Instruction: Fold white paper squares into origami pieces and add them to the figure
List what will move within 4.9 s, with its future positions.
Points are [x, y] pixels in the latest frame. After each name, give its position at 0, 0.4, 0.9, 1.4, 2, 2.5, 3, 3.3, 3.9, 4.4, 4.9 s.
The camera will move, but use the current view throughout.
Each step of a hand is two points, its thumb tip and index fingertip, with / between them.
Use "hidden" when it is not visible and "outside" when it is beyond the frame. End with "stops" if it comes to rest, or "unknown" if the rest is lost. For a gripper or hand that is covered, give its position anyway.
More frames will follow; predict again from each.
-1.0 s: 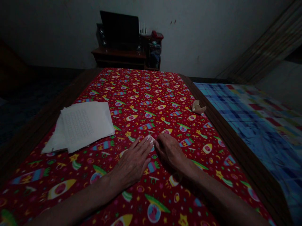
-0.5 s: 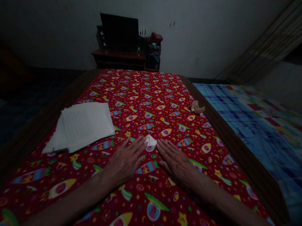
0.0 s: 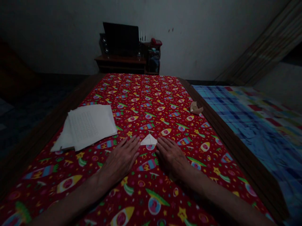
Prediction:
left hand: [138, 153]/[143, 142] [133, 146]/[141, 139] [133, 144]/[142, 137] [135, 141]/[141, 132] [150, 138]/[152, 129] [145, 141]/[152, 130] [144, 141]/[148, 138] [147, 141]/[152, 135] [147, 140]/[151, 139] [147, 144]/[153, 137] [142, 151]/[153, 144]
right hand: [157, 150]/[155, 145] [154, 144]/[151, 143] [154, 143]/[152, 144] [155, 144]/[151, 142] [152, 140]/[150, 138] [152, 141]/[152, 137] [155, 139]/[152, 138] [155, 139]/[152, 136] [154, 140]/[153, 137] [159, 145]/[151, 138] [157, 150]/[151, 143]

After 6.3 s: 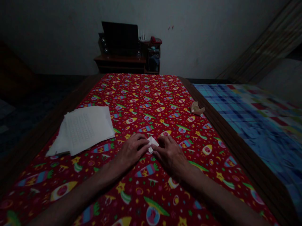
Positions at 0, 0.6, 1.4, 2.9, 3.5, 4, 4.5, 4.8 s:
white folded origami piece: [152, 143] [151, 146] [153, 147] [154, 153] [154, 153] [155, 150] [155, 152] [155, 152]
left hand: [149, 147]/[150, 144] [150, 150]/[151, 137] [153, 146]/[154, 146] [149, 150]/[150, 152] [152, 153]/[153, 154] [151, 150]/[150, 149] [156, 151]/[154, 151] [156, 149]/[153, 151]
right hand: [155, 152]/[151, 147] [156, 148]/[158, 147] [156, 148]/[155, 150] [160, 152]/[155, 151] [163, 150]/[161, 151] [164, 150]/[163, 152] stops

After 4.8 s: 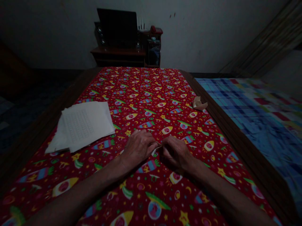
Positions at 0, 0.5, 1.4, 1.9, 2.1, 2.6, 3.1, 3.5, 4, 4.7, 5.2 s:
white folded origami piece: [157, 148] [151, 146] [143, 143] [145, 143] [146, 143] [147, 142] [149, 141] [149, 143] [152, 137] [153, 133] [155, 134]
left hand: [157, 145]/[154, 147] [149, 145]/[153, 147] [143, 140]/[148, 138] [143, 138]/[147, 138] [142, 138]/[145, 138] [141, 138]/[144, 138] [142, 138]/[144, 139] [142, 139]/[144, 140] [146, 135]/[148, 135] [149, 135]/[151, 134] [151, 139]/[155, 137]
right hand: [166, 148]/[164, 150] [155, 149]/[150, 145] [149, 147]/[147, 146] [152, 146]/[148, 141] [149, 145]/[145, 141] [147, 143]/[146, 142] [159, 142]/[158, 142] [161, 144]/[157, 144] [160, 141]/[160, 143] [156, 133]/[158, 141] [157, 137]/[161, 144]

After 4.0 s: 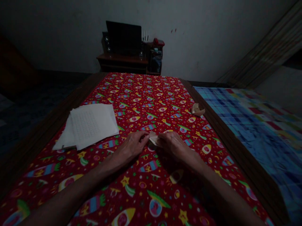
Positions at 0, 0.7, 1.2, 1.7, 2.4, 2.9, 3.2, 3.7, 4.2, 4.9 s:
white folded origami piece: [154, 139] [155, 135] [157, 137] [157, 138] [191, 109] [200, 105] [200, 104] [200, 106] [198, 106] [197, 108]
left hand: [149, 136]/[150, 137] [152, 137]/[153, 136] [154, 140]/[156, 139] [153, 140]/[158, 141] [150, 139]/[156, 133] [150, 139]/[155, 136] stops
right hand: [161, 143]/[162, 145] [158, 135]/[160, 143] [159, 139]/[162, 145] [160, 138]/[160, 146] [195, 107]/[193, 115] [203, 101]/[206, 105] [204, 100]/[204, 104] [203, 106]/[201, 106] [202, 107]/[200, 108] [204, 106]/[204, 110]

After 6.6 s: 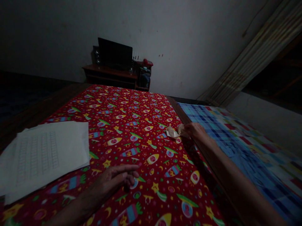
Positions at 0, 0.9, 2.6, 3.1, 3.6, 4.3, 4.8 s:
white folded origami piece: [172, 132] [172, 133] [139, 170] [135, 170] [133, 171] [135, 169] [135, 171]
left hand: [130, 174]/[138, 169] [131, 174]/[139, 169] [133, 168]/[138, 156] [131, 167]/[134, 168] [131, 167]/[133, 168] [131, 165]/[131, 170] [127, 174]/[139, 174]
right hand: [186, 130]/[186, 131] [179, 134]/[180, 137] unknown

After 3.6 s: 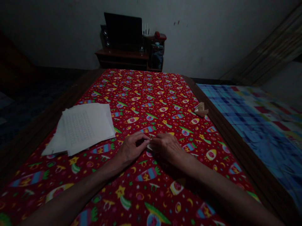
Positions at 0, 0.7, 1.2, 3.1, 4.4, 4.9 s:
white folded origami piece: [150, 145] [152, 144] [152, 145] [152, 145] [188, 108] [187, 107]
left hand: [149, 141]/[151, 142] [149, 139]/[149, 143] [146, 145]/[156, 146] [146, 144]/[151, 148] [146, 142]/[156, 141] [146, 142]/[157, 141]
right hand: [156, 148]/[153, 146] [160, 148]/[158, 147] [161, 147]/[159, 149] [162, 150]/[157, 146] [192, 107]/[193, 105] [191, 106]/[193, 105]

